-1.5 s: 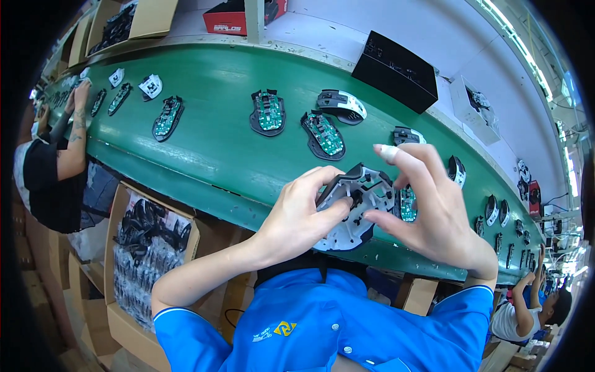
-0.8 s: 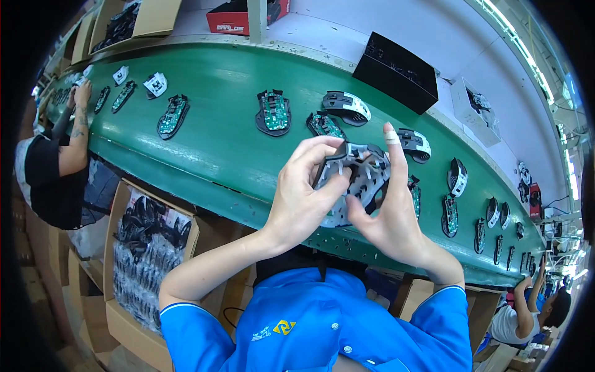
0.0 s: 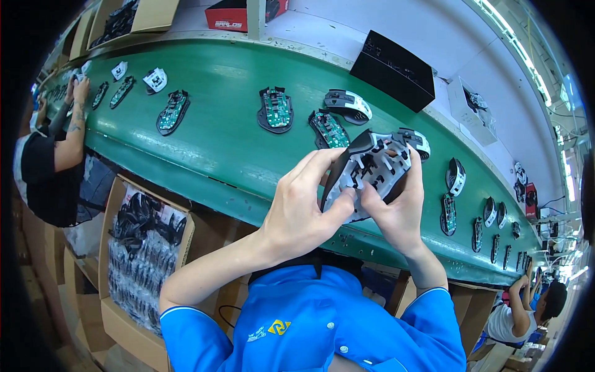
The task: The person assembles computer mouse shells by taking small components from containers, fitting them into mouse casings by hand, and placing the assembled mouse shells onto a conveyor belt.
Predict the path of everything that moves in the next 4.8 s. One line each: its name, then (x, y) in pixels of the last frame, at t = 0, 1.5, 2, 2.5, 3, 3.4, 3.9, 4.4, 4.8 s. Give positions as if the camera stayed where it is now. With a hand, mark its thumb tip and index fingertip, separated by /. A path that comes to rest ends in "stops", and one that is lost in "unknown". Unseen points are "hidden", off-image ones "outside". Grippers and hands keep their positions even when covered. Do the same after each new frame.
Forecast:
white and black mouse shell: (367, 175) (302, 78) (268, 71) stops
white and black mouse shell: (155, 80) (155, 80) (155, 80) hidden hidden hidden hidden (275, 76) (188, 95)
left hand: (344, 195)/(343, 157) (211, 143)/(206, 107) (154, 110)/(144, 101) (156, 87)/(136, 84) (175, 46)/(167, 26) (268, 46)/(259, 14) (251, 76)/(262, 54) (317, 70)/(295, 67) (164, 91)/(215, 79)
right hand: (360, 185)/(390, 138) (312, 71)/(316, 46) (267, 84)/(266, 57) (480, 337)/(480, 338) (406, 321)/(412, 330) (414, 308)/(414, 312) (437, 289)/(430, 298) (453, 309)/(446, 307) (461, 239)/(464, 224)

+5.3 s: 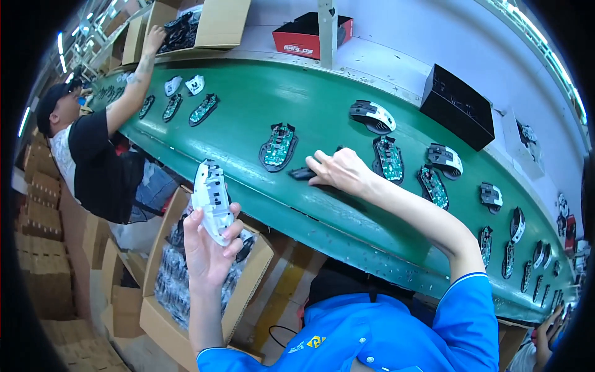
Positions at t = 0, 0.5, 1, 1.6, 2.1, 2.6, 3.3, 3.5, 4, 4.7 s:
white and black mouse shell: (213, 201) (279, 191) (360, 218) (374, 241) (373, 242) (369, 247) (369, 245) (368, 246) (376, 251) (366, 239)
black curved side panel: (321, 167) (352, 172) (385, 247) (387, 267) (385, 270) (388, 270) (387, 269) (386, 269) hidden hidden
black curved side panel: (305, 172) (319, 158) stops
left hand: (194, 209)/(218, 189) (267, 195)/(284, 188) (357, 273)/(353, 186) (364, 289)/(362, 205) (363, 287)/(364, 208) (353, 291)/(358, 219) (354, 288)/(360, 214) (355, 288)/(359, 214) (362, 285)/(368, 219) (360, 279)/(360, 211)
right hand: (314, 185)/(316, 162) (364, 193)/(366, 172) (400, 235)/(392, 221) (404, 258)/(401, 243) (407, 268)/(408, 251) (402, 267)/(409, 249) (401, 262)/(415, 246) (397, 268)/(406, 232) (407, 287)/(386, 204) (384, 272)/(379, 199)

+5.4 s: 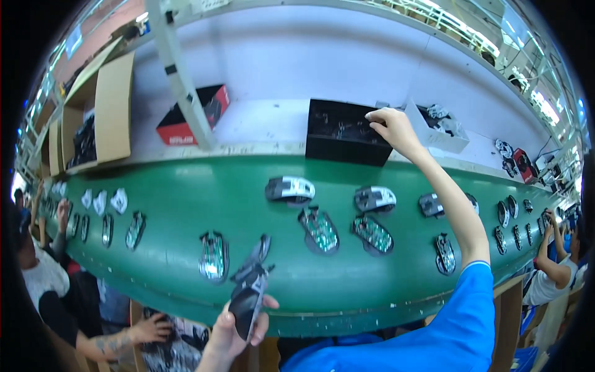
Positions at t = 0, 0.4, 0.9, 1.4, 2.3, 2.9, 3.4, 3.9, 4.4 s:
white and black mouse shell: (248, 302) (253, 272) (252, 257) (282, 273) (305, 325) (288, 305) (308, 305) (309, 305) (303, 306)
small black plastic insert: hidden hidden (349, 109) (307, 267) (315, 312) (292, 294) (307, 293) (308, 296) hidden
left hand: (230, 315)/(266, 289) (232, 291)/(270, 274) (223, 261)/(262, 254) (259, 269)/(304, 269) (309, 315)/(315, 296) (287, 294)/(287, 278) (298, 310)/(292, 281) (297, 314)/(281, 284) (297, 335)/(268, 281)
right hand: (373, 134)/(369, 125) (337, 134)/(341, 131) (348, 107)/(349, 110) (328, 268)/(321, 259) (338, 319)/(309, 303) (312, 319)/(311, 253) (312, 306)/(322, 268) (308, 308)/(322, 273) (307, 308)/(300, 276)

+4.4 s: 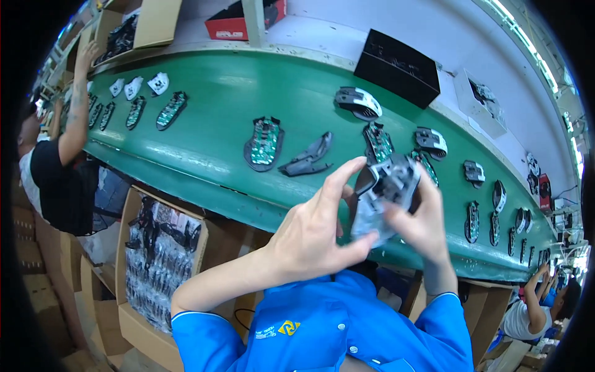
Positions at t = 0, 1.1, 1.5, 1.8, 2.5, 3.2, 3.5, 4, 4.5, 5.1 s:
white and black mouse shell: (384, 199) (314, 90) stops
white and black mouse shell: (133, 87) (145, 89) (199, 64) (257, 62) (282, 116) (343, 171) (339, 173) (346, 181) (357, 189) (353, 183)
white and black mouse shell: (158, 84) (158, 84) (196, 97) (242, 105) (244, 96) stops
black curved side panel: (311, 153) (311, 153) (311, 153) (326, 164) (367, 125) (358, 198) (356, 195) (368, 208) (373, 218) hidden
left hand: (366, 235)/(357, 160) (153, 89)/(141, 80) (200, 68)/(201, 54) (257, 70)/(257, 49) (261, 116)/(291, 116) (341, 174)/(328, 149) (334, 200)/(333, 152) (335, 238)/(335, 149) (335, 257)/(343, 157) (339, 241)/(341, 141)
right hand: (385, 206)/(386, 169) (464, 138)/(459, 124) (395, 150)/(390, 137) (346, 172)/(332, 154) (384, 136)/(370, 121) (382, 201)/(376, 180) (372, 196)/(369, 176) (377, 210)/(399, 169) (393, 239)/(368, 139) (388, 218)/(372, 133)

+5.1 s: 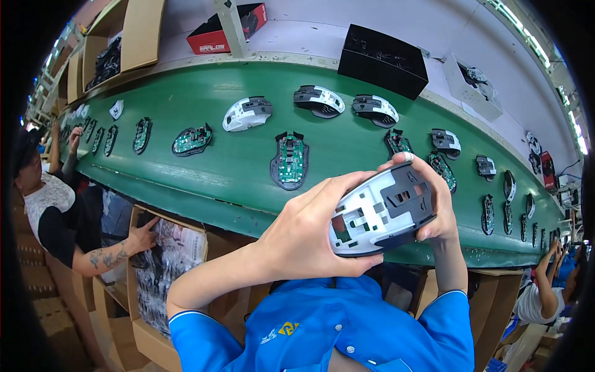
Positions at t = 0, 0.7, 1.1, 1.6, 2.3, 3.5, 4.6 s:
white and black mouse shell: (381, 210) (366, 203) (356, 206) (258, 163) (239, 147) (307, 181) (303, 200)
small black plastic insert: hidden hidden hidden hidden (380, 57) (302, 176) (297, 196)
left hand: (371, 263)/(367, 171) (351, 248)/(355, 167) (354, 248)/(362, 172) (230, 182)/(261, 151) (206, 136)/(248, 136) (283, 171)/(313, 162) (292, 209)/(306, 161)
right hand: (415, 240)/(390, 152) (393, 238)/(384, 148) (375, 249)/(381, 162) (408, 80)/(403, 62) (380, 66)/(383, 60) (310, 188)/(326, 175) (324, 190)/(305, 174)

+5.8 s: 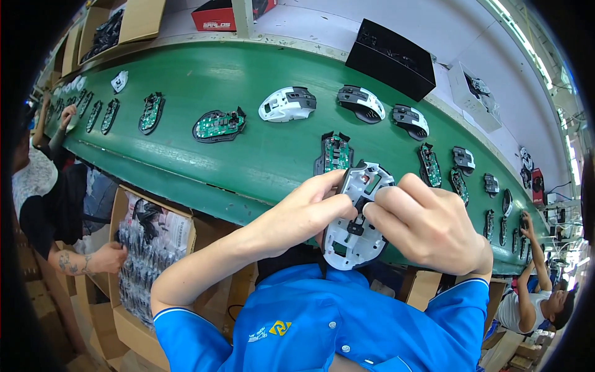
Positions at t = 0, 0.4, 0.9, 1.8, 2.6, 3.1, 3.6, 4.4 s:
white and black mouse shell: (358, 216) (356, 210) (346, 199) (336, 188) (353, 183) (351, 182) (337, 76) (259, 78)
white and black mouse shell: (287, 104) (287, 104) (287, 104) (287, 104) (287, 104) (287, 104) (287, 104) (203, 122)
small black plastic insert: (358, 216) (357, 203) (346, 191) (338, 179) (350, 176) (347, 176) (339, 72) hidden
left hand: (352, 206)/(363, 194) (356, 204)/(364, 179) (340, 192)/(350, 176) (327, 178)/(333, 156) (329, 199)/(331, 139) (323, 195)/(329, 143) (261, 118)/(247, 76) (194, 140)/(216, 116)
right hand: (391, 222)/(388, 211) (379, 215)/(372, 201) (362, 206)/(363, 148) (342, 200)/(368, 135) (345, 197)/(377, 149) (339, 195)/(368, 149) (346, 73)/(355, 45) (266, 88)/(266, 51)

